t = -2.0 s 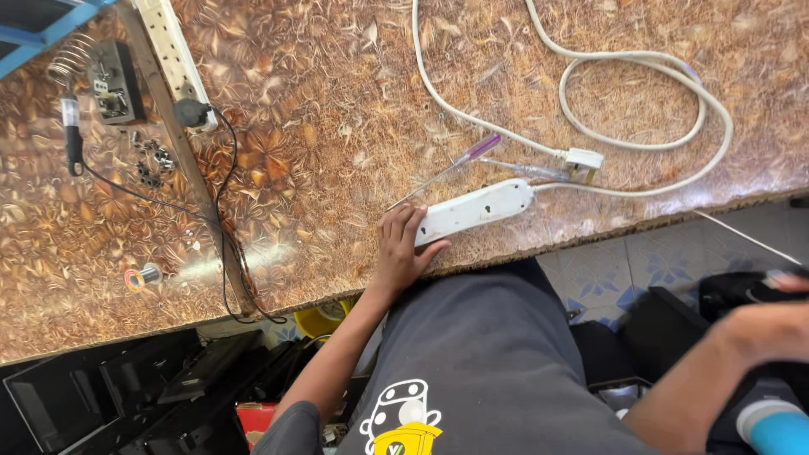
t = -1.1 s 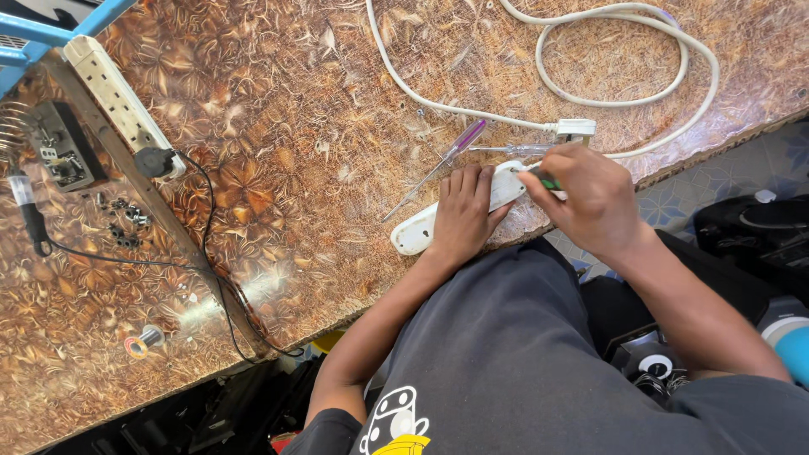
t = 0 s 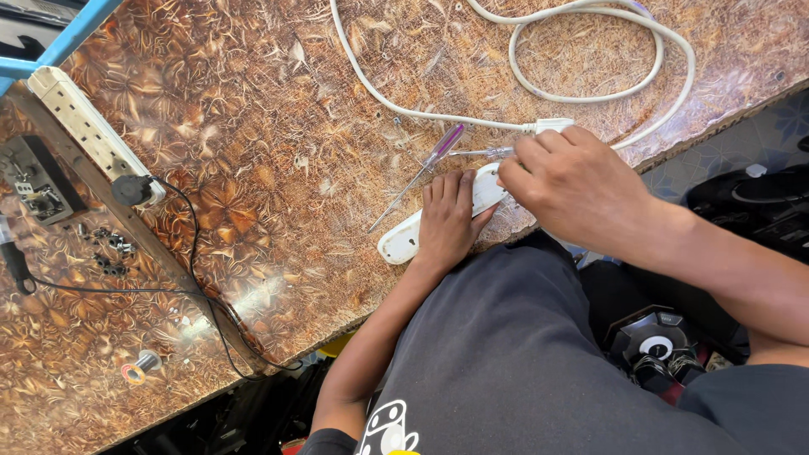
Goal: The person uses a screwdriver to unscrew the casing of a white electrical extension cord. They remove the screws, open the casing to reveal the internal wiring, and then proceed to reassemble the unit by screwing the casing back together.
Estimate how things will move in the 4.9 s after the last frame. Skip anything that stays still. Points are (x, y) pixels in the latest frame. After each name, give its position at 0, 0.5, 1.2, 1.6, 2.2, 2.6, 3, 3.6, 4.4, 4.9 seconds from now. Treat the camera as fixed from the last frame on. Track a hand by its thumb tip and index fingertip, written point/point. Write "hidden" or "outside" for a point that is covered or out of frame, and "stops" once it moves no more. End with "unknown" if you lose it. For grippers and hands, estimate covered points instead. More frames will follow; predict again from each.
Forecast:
right hand: (519, 177)/(527, 180) (520, 183)/(499, 174) (520, 183)/(513, 166) (499, 191)/(518, 158) (514, 186)/(499, 178) (511, 184)/(507, 167) (504, 192)/(521, 170) (519, 193)/(507, 181) (516, 191)/(511, 175) (529, 197)/(502, 183)

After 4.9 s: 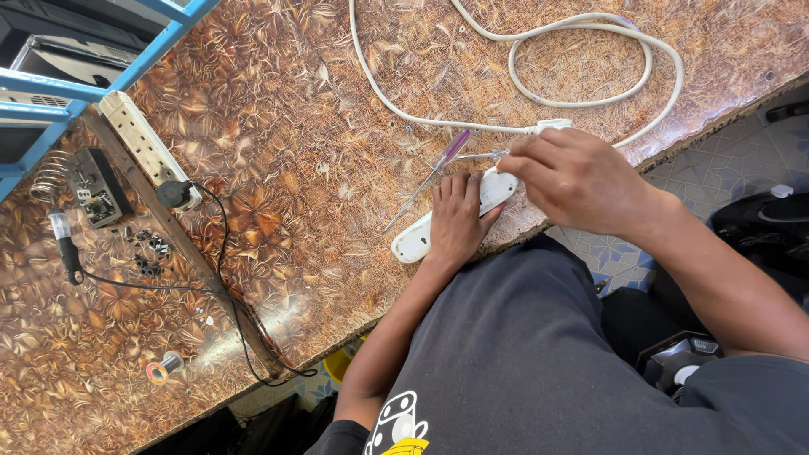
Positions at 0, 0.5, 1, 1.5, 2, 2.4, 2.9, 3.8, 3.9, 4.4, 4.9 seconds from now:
green and black screwdriver: hidden (536, 162) (540, 179) (538, 181) (528, 190) stops
right hand: (525, 175)/(500, 164) (532, 174)/(505, 166) (553, 177)/(534, 170) (549, 181)/(533, 175) (522, 201)/(530, 178) (534, 208)/(526, 196) (544, 201)/(546, 198) (524, 198)/(544, 187) (519, 201)/(551, 190) (516, 206)/(547, 184) (547, 192)/(536, 201)

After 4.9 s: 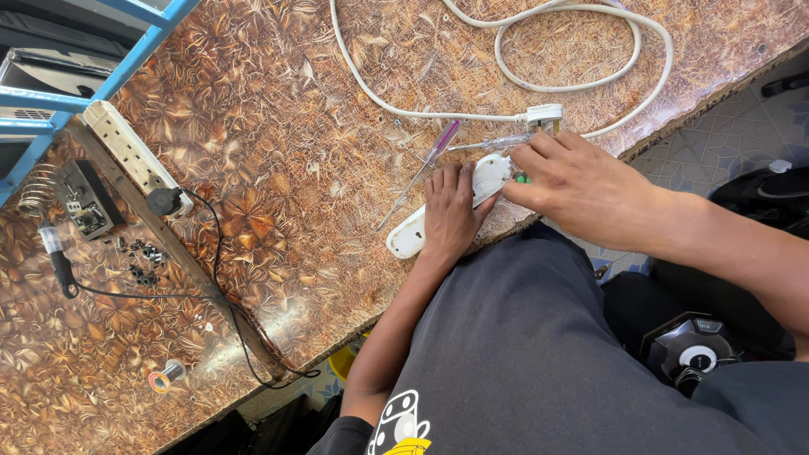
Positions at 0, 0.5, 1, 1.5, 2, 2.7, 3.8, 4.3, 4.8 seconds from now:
right hand: (541, 177)/(530, 188) (531, 183)/(528, 191) (509, 189)/(536, 179) (505, 193)/(540, 173) (511, 191)/(547, 171) (539, 189)/(517, 182) (526, 182)/(511, 169) (517, 200)/(505, 173) (519, 189)/(513, 158)

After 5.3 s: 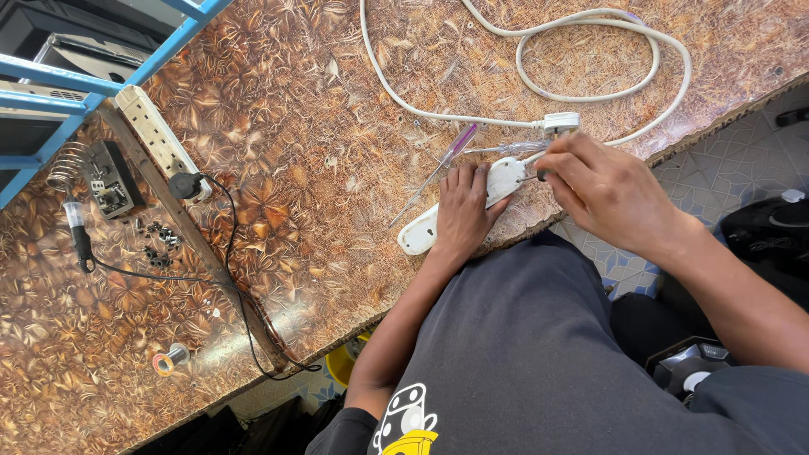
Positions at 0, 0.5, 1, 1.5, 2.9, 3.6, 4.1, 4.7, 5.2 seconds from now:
green and black screwdriver: (544, 174) (556, 170) (609, 164) (622, 167) (458, 205) hidden hidden hidden hidden
white extension strip with white cord: (461, 206) (462, 205) (482, 190) (486, 187) (476, 182) stops
left hand: (510, 199)/(486, 165) (510, 197)/(487, 164) (536, 183)/(507, 147) (540, 177)/(511, 145) (446, 232)/(412, 207) (445, 228)/(418, 205) (439, 226)/(419, 205) stops
right hand: (551, 174)/(542, 163) (575, 172)/(561, 165) (632, 170)/(627, 157) (645, 166)/(640, 153) (452, 205)/(453, 190) (399, 240)/(399, 225) (422, 240)/(414, 235) (412, 241)/(409, 243) (408, 244)/(406, 239)

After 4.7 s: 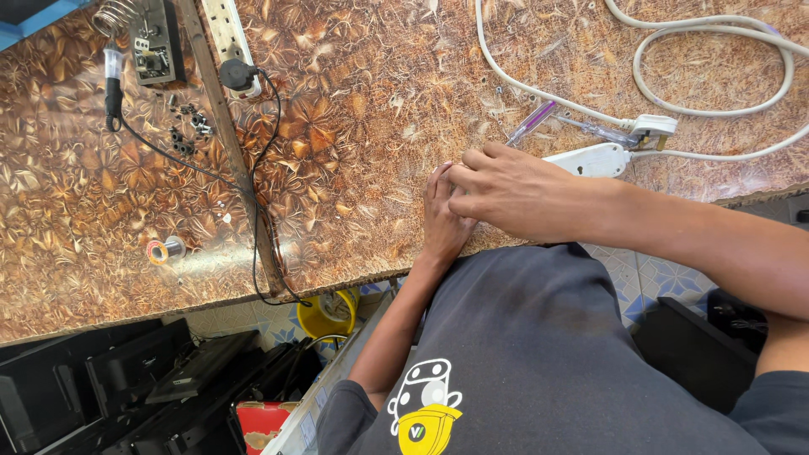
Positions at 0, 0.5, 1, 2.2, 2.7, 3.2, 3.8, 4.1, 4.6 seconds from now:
right hand: (480, 202)/(476, 204) (473, 204)/(471, 199) (467, 213)/(483, 183) (481, 197)/(484, 183) (475, 199)/(474, 184) (494, 202)/(479, 202) (477, 209)/(480, 196) (469, 210)/(484, 186) (464, 208)/(473, 185)

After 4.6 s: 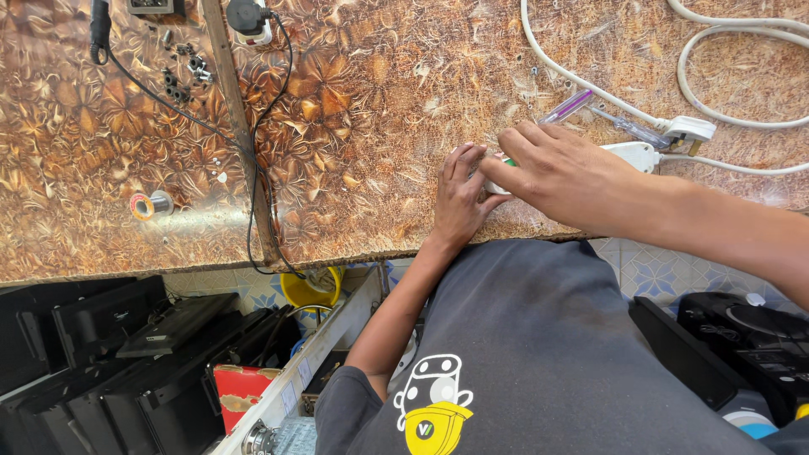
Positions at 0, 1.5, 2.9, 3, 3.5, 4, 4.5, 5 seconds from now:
green and black screwdriver: (509, 163) hidden hidden hidden hidden (518, 178) (518, 172) (524, 171)
right hand: (496, 193)/(509, 169) (519, 188)/(514, 174) (503, 202)/(509, 163) (506, 190)/(519, 161) (508, 193)/(502, 172) (513, 198)/(494, 184) (511, 196)/(498, 180) (520, 183)/(506, 157)

